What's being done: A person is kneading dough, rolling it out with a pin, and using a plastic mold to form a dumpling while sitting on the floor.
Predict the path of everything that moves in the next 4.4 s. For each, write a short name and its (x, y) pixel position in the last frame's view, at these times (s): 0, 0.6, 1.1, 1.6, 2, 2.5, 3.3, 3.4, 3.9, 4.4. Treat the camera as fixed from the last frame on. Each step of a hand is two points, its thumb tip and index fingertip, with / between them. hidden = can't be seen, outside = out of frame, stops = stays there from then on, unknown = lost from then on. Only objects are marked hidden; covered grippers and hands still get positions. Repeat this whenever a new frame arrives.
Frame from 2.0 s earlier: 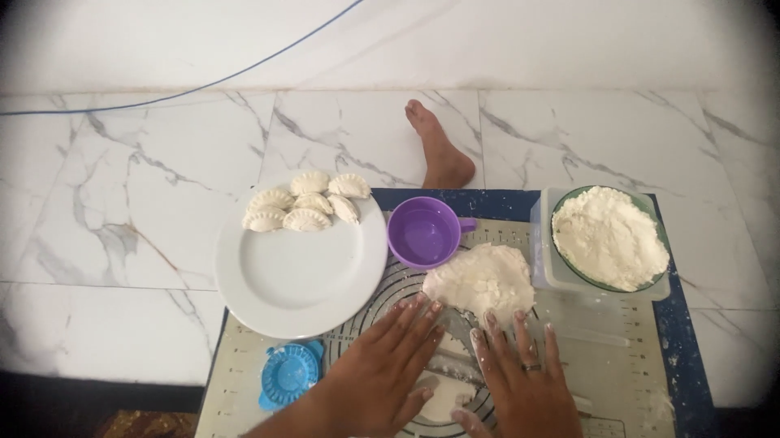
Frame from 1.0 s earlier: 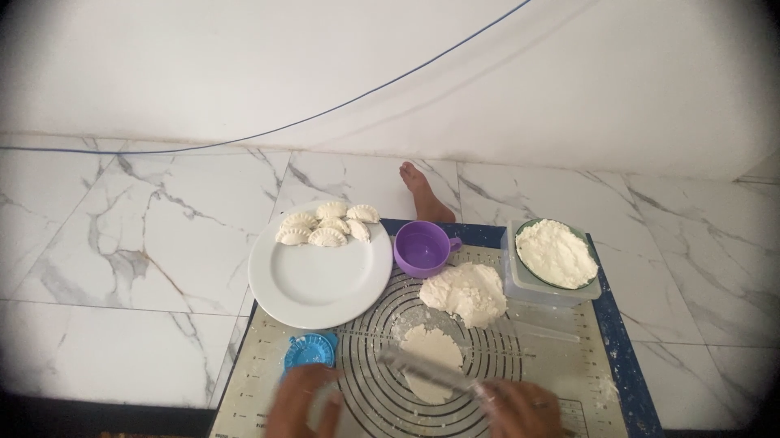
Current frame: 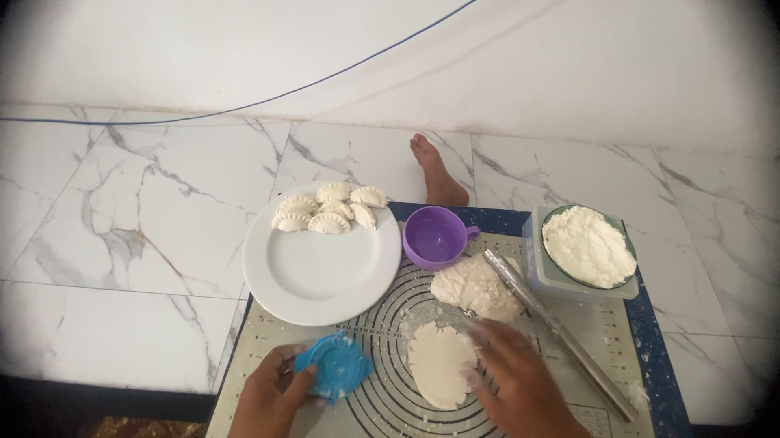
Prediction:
blue plastic dumpling mold: (335, 366) (406, 260) (395, 260) (399, 262) (403, 264) (413, 282) (404, 302) stops
dough wrapper / dumpling: (441, 365) (420, 365) (436, 377) (457, 394) (476, 410) (471, 393) (439, 314) (437, 315) (437, 313) (440, 307)
left hand: (311, 371)/(309, 356) (377, 257)/(382, 244) (367, 257)/(374, 244) (372, 260)/(378, 246) (377, 262)/(383, 248) (388, 292)/(402, 269) (402, 308)/(422, 293) (405, 307)/(422, 296) stops
right hand: (467, 373)/(465, 333) (409, 385)/(403, 344) (423, 395)/(418, 356) (451, 428)/(433, 356) (478, 421)/(465, 380) (487, 392)/(479, 373) (449, 309)/(451, 287) (449, 306)/(452, 281) (446, 298)/(449, 272) (435, 314)/(455, 254)

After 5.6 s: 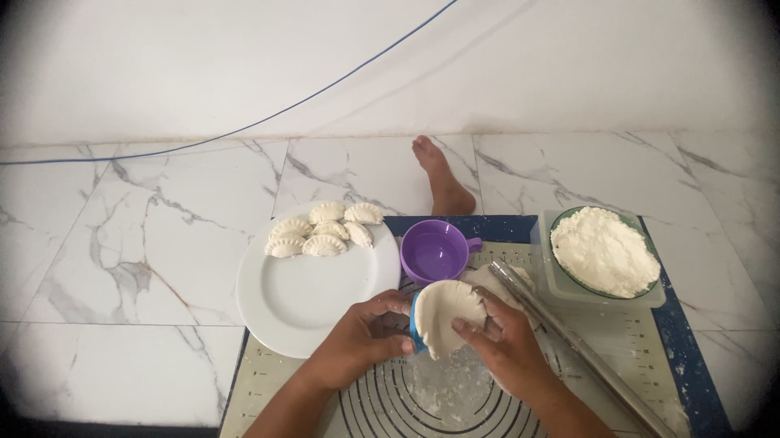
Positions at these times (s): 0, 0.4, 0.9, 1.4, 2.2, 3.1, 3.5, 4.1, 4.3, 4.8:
blue plastic dumpling mold: (416, 322) (411, 330) (417, 333) (418, 329) (410, 334) (387, 297) (400, 311) (397, 307) (404, 315) (409, 320)
dough wrapper / dumpling: (447, 316) (438, 324) (437, 317) (440, 320) (409, 335) (393, 294) (407, 307) (405, 304) (411, 308) (418, 308)
ring of dough trimmings: hidden hidden hidden hidden (443, 320) (447, 312) (450, 335) (447, 340) hidden hidden
left hand: (412, 349)/(414, 323) (419, 371)/(406, 310) (415, 344)/(423, 309) (422, 358)/(424, 313) (421, 354)/(413, 321) (387, 309)/(393, 277) (400, 331)/(406, 301) (392, 322)/(398, 284) (402, 327)/(410, 299) (410, 324)/(419, 303)
right hand: (459, 328)/(452, 296) (444, 365)/(437, 301) (429, 370)/(427, 303) (428, 359)/(427, 312) (443, 349)/(431, 311) (451, 330)/(454, 297) (421, 362)/(433, 320) (440, 346)/(449, 322) (433, 358)/(438, 325) (431, 355)/(439, 336)

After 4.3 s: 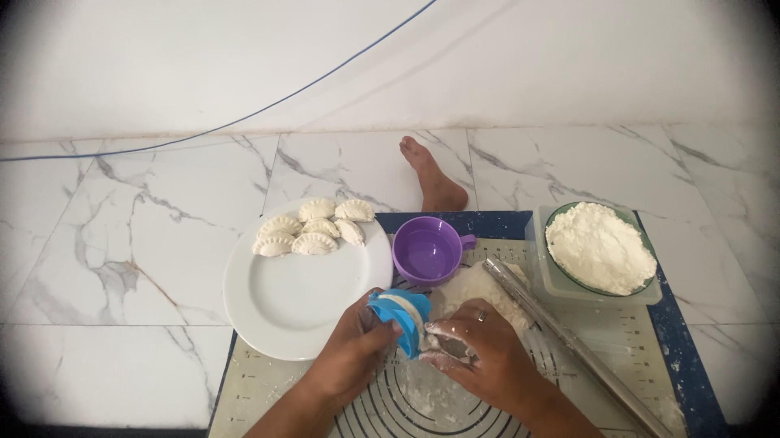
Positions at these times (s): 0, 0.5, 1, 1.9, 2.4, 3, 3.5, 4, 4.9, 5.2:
blue plastic dumpling mold: (400, 319) (405, 324) (407, 325) (421, 339) (412, 336) (410, 326) (397, 316) (418, 330) stops
dough wrapper / dumpling: (407, 311) (414, 312) (418, 320) (427, 334) (419, 320) (416, 315) (403, 311) (421, 323) stops
left hand: (398, 332)/(406, 302) (406, 329)/(415, 306) (408, 326)/(416, 314) (413, 351)/(431, 321) (414, 344)/(426, 325) (407, 330)/(418, 317) (383, 320)/(401, 299) (413, 344)/(422, 315) (417, 350)/(417, 319) (416, 353)/(418, 317)
right hand: (430, 363)/(435, 330) (428, 361)/(436, 341) (434, 358)/(434, 337) (420, 390)/(426, 312) (429, 370)/(426, 326) (426, 355)/(430, 341) (443, 347)/(445, 337) (436, 354)/(431, 308) (424, 360)/(426, 310) (426, 361)/(426, 312)

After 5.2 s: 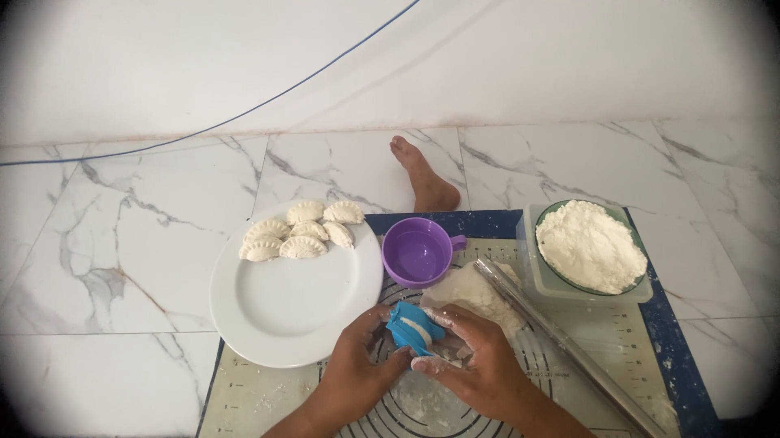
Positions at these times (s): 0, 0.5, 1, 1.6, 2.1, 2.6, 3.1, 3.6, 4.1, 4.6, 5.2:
blue plastic dumpling mold: (413, 328) (419, 321) (416, 322) (399, 314) (419, 328) (419, 322) (383, 293) (361, 271) (194, 247) (170, 250) (185, 250)
dough wrapper / dumpling: (417, 328) (424, 317) (417, 318) (426, 311) (441, 320) (445, 315) (453, 300) (445, 323) (434, 331) (363, 293) (340, 253)
left hand: (409, 357)/(411, 321) (421, 367)/(401, 324) (419, 362)/(403, 336) (385, 332)/(395, 315) (412, 364)/(411, 341) (410, 362)/(405, 341) (379, 327)/(372, 314) (349, 299)/(350, 290) (192, 276)/(196, 267) (174, 273)/(180, 260) (191, 273)/(197, 261)
right hand: (418, 366)/(418, 316) (423, 349)/(420, 300) (428, 345)/(422, 310) (438, 326)/(436, 285) (438, 346)/(440, 297) (440, 336)/(443, 292) (462, 306)/(458, 273) (440, 343)/(440, 302) (440, 352)/(439, 312) (371, 311)/(363, 273) (355, 248)/(341, 224)

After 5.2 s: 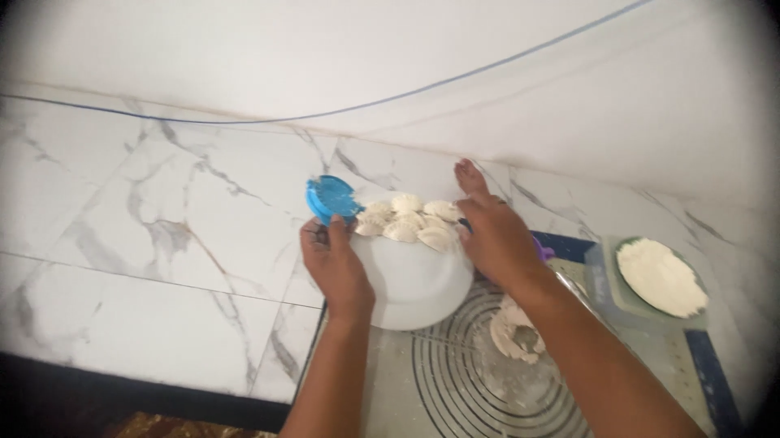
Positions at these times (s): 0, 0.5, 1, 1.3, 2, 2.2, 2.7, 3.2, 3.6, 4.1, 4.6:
blue plastic dumpling mold: (333, 200) (364, 202) (444, 232) (500, 279) (494, 285) stops
left hand: (335, 220)/(335, 213) (363, 226)/(360, 218) (419, 247)/(429, 236) (469, 278)/(480, 274) (467, 284)/(477, 281) stops
right hand: (465, 234)/(458, 211) (524, 358)/(536, 324) (509, 342)/(518, 317) (546, 322)/(559, 307) (581, 365)/(578, 338) (579, 363)/(578, 344) (579, 365)/(581, 341) (574, 368)/(582, 338) stops

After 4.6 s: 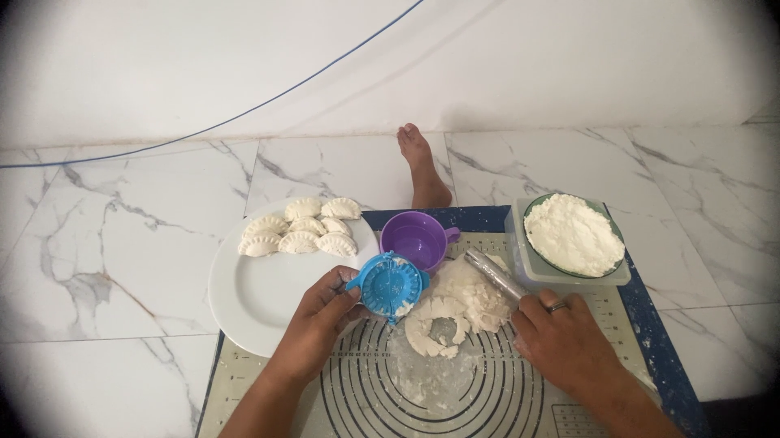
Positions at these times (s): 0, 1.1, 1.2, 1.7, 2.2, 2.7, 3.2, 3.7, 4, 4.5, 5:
right hand: (517, 342)/(518, 314) (511, 348)/(502, 325) (506, 349)/(499, 329) (496, 354)/(492, 337) (504, 334)/(497, 327) (481, 294)/(458, 288) (481, 299)/(474, 300) (473, 303)/(479, 312) (465, 307)/(482, 306) (493, 309)/(492, 292) (480, 302)/(489, 272)

